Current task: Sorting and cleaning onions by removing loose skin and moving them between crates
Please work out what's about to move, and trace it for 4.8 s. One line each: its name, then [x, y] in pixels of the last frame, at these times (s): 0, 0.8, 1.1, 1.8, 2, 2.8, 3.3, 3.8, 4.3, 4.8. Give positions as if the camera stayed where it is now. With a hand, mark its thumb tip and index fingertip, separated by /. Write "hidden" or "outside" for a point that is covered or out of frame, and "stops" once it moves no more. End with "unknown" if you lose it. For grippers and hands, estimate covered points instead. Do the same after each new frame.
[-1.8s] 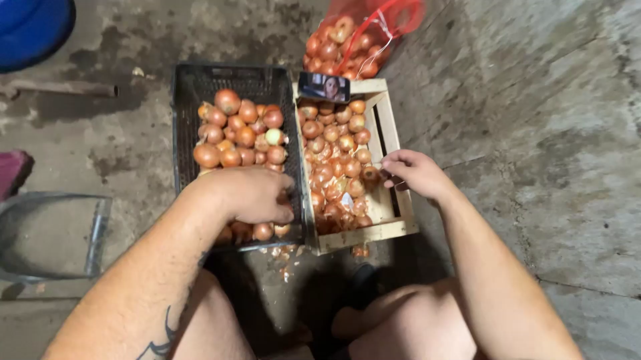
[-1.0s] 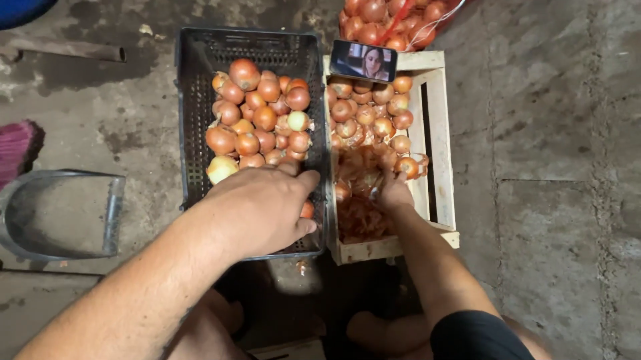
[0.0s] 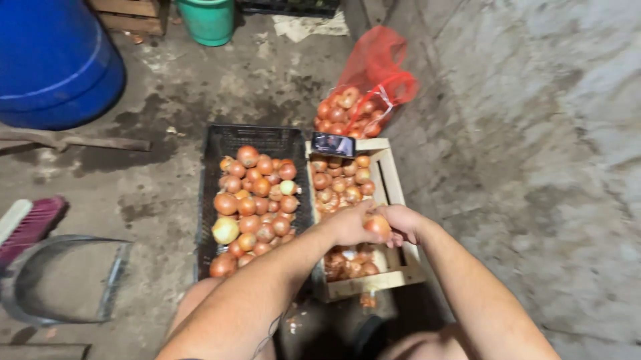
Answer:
large brown onion: [377, 226] [385, 238] [391, 234] [400, 238] [407, 238] [400, 236] [398, 241] [400, 241] [402, 234] [412, 236]
left hand: [386, 242]/[374, 205] [371, 211]/[372, 215] [382, 208]/[379, 212] [371, 225]/[377, 220] [360, 242]/[358, 236] [411, 255]/[413, 219] [396, 248]/[404, 225] [391, 242]/[401, 225] [394, 235]/[384, 237] [368, 213]/[356, 216]
right hand: [375, 215]/[373, 230] [381, 258]/[388, 227] [385, 252]/[387, 222] [392, 248]/[390, 224] [402, 240]/[394, 223] [411, 217]/[394, 226] [403, 223]/[389, 224] [393, 234]/[385, 229] [399, 231]/[390, 219] [417, 242]/[403, 219]

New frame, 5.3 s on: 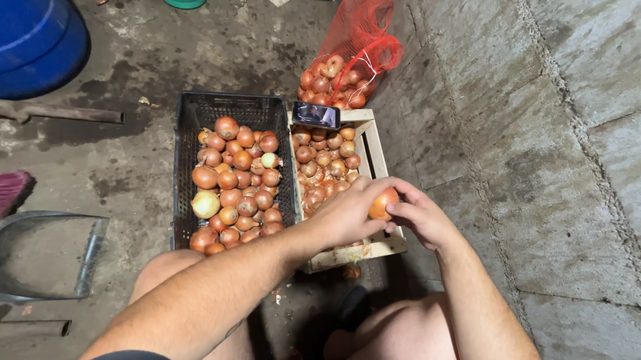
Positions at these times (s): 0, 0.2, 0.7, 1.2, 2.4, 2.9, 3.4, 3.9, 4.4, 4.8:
large brown onion: [383, 203] [377, 203] [369, 200] [369, 200] [368, 188] [371, 187] stops
left hand: [385, 229]/[396, 180] [382, 228]/[389, 184] [380, 219]/[377, 185] [379, 219]/[377, 184] [372, 180]/[358, 161] [382, 190]/[366, 169] [378, 191]/[365, 170] [372, 171]/[372, 170] [378, 181]/[380, 175] [376, 178]/[384, 170]
right hand: [385, 207]/[377, 185] [384, 205]/[380, 183] [388, 200]/[383, 183] [386, 199]/[386, 201] [384, 200]/[383, 180] [392, 195]/[388, 173] [395, 190]/[391, 186] [407, 187]/[411, 180] [418, 187]/[420, 178] [392, 195]/[390, 172]

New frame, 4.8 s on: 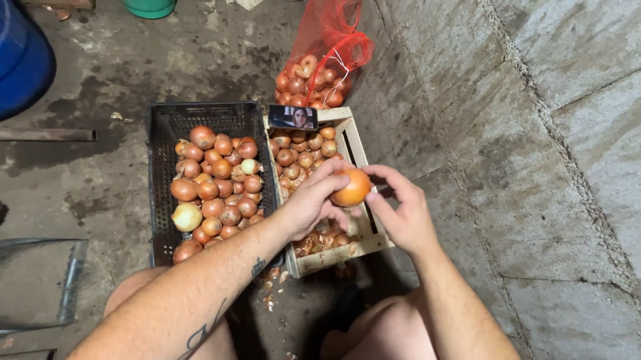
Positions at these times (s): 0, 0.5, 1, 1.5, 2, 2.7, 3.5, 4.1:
large brown onion: [350, 187] [348, 209] [363, 200] [347, 201] [342, 198] [348, 199] [346, 192] [355, 189]
left hand: [349, 178]/[359, 168] [334, 173]/[338, 185] [358, 221]/[369, 186] [336, 218]/[343, 199] [331, 206]/[335, 197] [336, 206]/[329, 210] [335, 201]/[331, 202] [310, 182]/[308, 185]
right hand: [367, 193]/[364, 169] [332, 241]/[341, 171] [344, 230]/[354, 179] [333, 231]/[341, 180] [332, 226]/[339, 179] [337, 223]/[339, 186] [341, 216]/[344, 180] [360, 209]/[354, 167]

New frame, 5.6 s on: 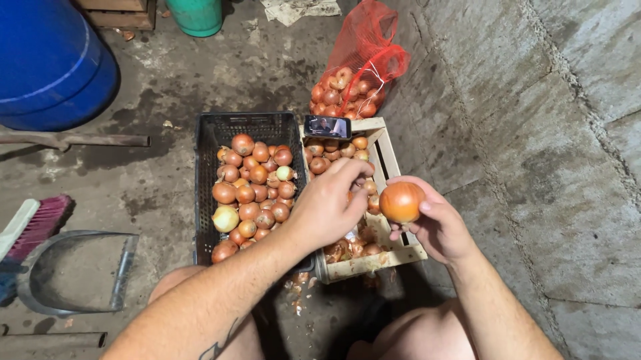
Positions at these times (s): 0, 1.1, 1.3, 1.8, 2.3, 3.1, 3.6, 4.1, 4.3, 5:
large brown onion: [402, 202] [395, 209] [394, 208] [394, 208] [395, 212] [392, 218] [410, 222] [409, 215] [407, 212] [401, 215]
left hand: [363, 193]/[370, 178] [372, 206]/[375, 201] [380, 206]/[373, 202] [374, 196]/[365, 198] [378, 212]/[368, 217] [373, 211]/[363, 216] [355, 184]/[349, 190] [370, 223]/[377, 227] [374, 197]/[384, 191] [391, 224]/[386, 212]
right hand: [421, 205]/[390, 182] [401, 206]/[390, 188] [397, 206]/[386, 188] [399, 206]/[390, 189] [397, 208]/[388, 190] [401, 219]/[390, 198] [424, 210]/[386, 202] [417, 198]/[392, 194] [411, 217]/[404, 195] [412, 203]/[387, 195]

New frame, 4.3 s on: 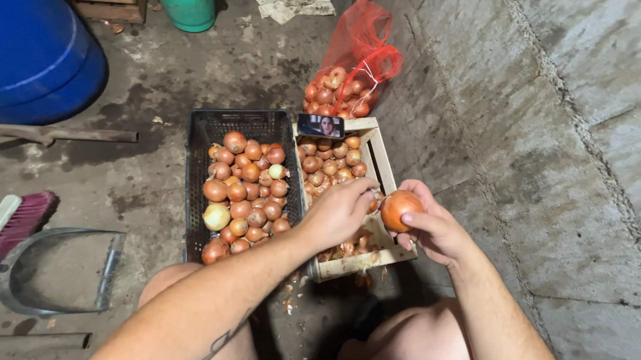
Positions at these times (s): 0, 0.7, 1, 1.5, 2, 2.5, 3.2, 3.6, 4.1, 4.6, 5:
large brown onion: [402, 211] [396, 214] [393, 214] [391, 214] [393, 216] [390, 219] [390, 215] [386, 215] [383, 219] [387, 219] [392, 228]
left hand: [370, 196]/[380, 190] [387, 223]/[381, 210] [381, 222]/[377, 214] [372, 207]/[375, 204] [380, 216]/[375, 212] [352, 188]/[353, 193] [379, 216]/[373, 210] [358, 196]/[372, 186] [348, 180]/[360, 171] [372, 205]/[374, 205] [370, 206]/[370, 208]
right hand: [405, 216]/[399, 194] [406, 202]/[382, 194] [407, 201]/[382, 194] [407, 195]/[376, 193] [395, 213]/[374, 199] [386, 237]/[381, 200] [378, 237]/[373, 204] [377, 239]/[373, 197] [384, 243]/[374, 190] [386, 246]/[380, 186] [380, 245]/[376, 193]

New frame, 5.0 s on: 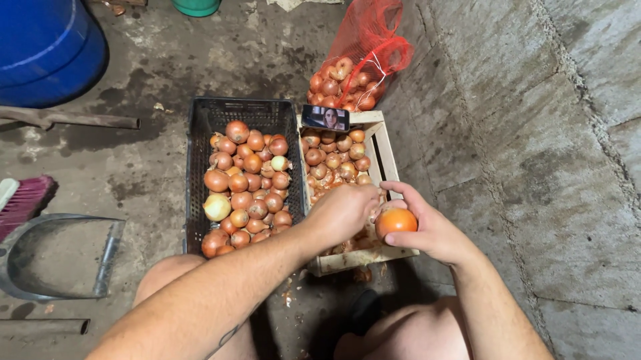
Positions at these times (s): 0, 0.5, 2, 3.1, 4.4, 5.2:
large brown onion: [397, 225] [414, 198] [397, 202] [395, 200] [394, 205] [397, 205]
left hand: [375, 202]/[374, 204] [386, 206]/[394, 182] [384, 202]/[374, 200] [363, 186]/[373, 192] [378, 206]/[371, 203] [384, 201]/[372, 204]
right hand: [384, 242]/[381, 189] [437, 176]/[400, 185] [391, 215]/[386, 182] [393, 212]/[389, 181] [382, 226]/[392, 182] [383, 227]/[389, 184]

